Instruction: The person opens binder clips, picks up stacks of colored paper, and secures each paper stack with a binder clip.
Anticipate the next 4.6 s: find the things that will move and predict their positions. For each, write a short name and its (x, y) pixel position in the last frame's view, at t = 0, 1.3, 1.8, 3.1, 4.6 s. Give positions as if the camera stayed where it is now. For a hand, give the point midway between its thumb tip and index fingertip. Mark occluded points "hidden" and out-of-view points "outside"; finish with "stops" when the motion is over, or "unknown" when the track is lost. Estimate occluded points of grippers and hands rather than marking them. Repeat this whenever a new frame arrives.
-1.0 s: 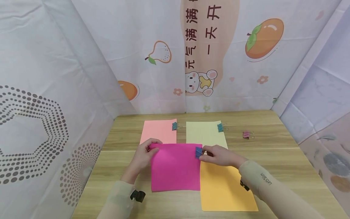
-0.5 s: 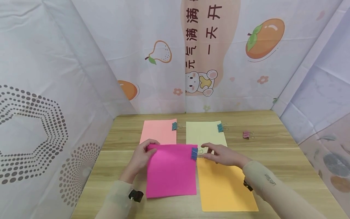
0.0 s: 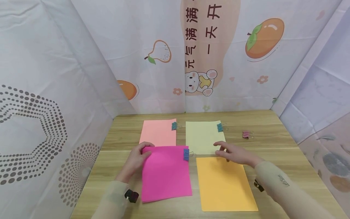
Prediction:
magenta paper stack: (166, 173) (160, 175) stops
blue binder clip: (186, 155) (178, 156) stops
left hand: (150, 150) (143, 151) (155, 153) (180, 167) (199, 185)
right hand: (215, 150) (237, 150) (239, 149) (247, 146) (249, 146)

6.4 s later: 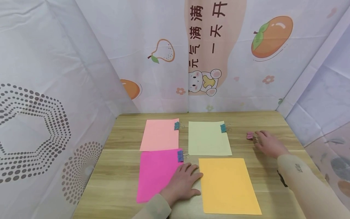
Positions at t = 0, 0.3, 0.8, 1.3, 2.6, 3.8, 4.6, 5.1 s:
pink binder clip: (250, 136) (250, 136) (252, 140) (253, 144) (254, 150) (254, 152) (255, 154) (255, 156)
right hand: (257, 139) (256, 140) (257, 143) (259, 146) (261, 154) (261, 157) stops

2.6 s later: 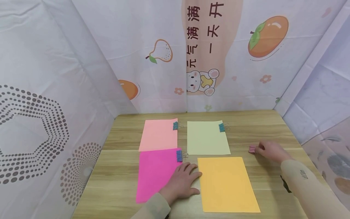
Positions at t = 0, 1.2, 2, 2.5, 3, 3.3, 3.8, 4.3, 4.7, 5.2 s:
right hand: (259, 152) (259, 156) (259, 158) (257, 157) (255, 158) (255, 159) stops

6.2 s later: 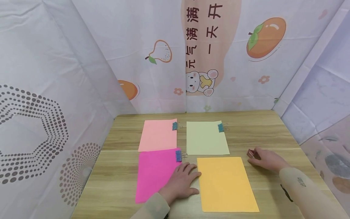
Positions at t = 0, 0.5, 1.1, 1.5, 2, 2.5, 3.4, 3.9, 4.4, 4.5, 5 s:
orange-yellow paper stack: (226, 184) (226, 184) (226, 184) (226, 184) (226, 184) (226, 183) (226, 182) (225, 184) (221, 179) (220, 177) (213, 165)

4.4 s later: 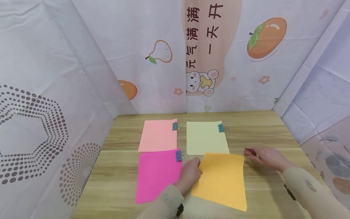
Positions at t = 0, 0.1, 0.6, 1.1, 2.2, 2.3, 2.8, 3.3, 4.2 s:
pink binder clip: (248, 152) (247, 152) (246, 150) (243, 149) (240, 148) (239, 148) (240, 145) (237, 147) (236, 151)
orange-yellow paper stack: (221, 179) (220, 177) (213, 165) (210, 162) (212, 163) (212, 163) (210, 162) (212, 163) (214, 164)
left hand: (199, 172) (199, 171) (193, 164) (192, 157) (193, 158) (193, 158) (192, 157) (193, 158) (195, 160)
right hand: (252, 160) (251, 159) (251, 157) (247, 156) (241, 153) (242, 154) (240, 148) (239, 151) (239, 158)

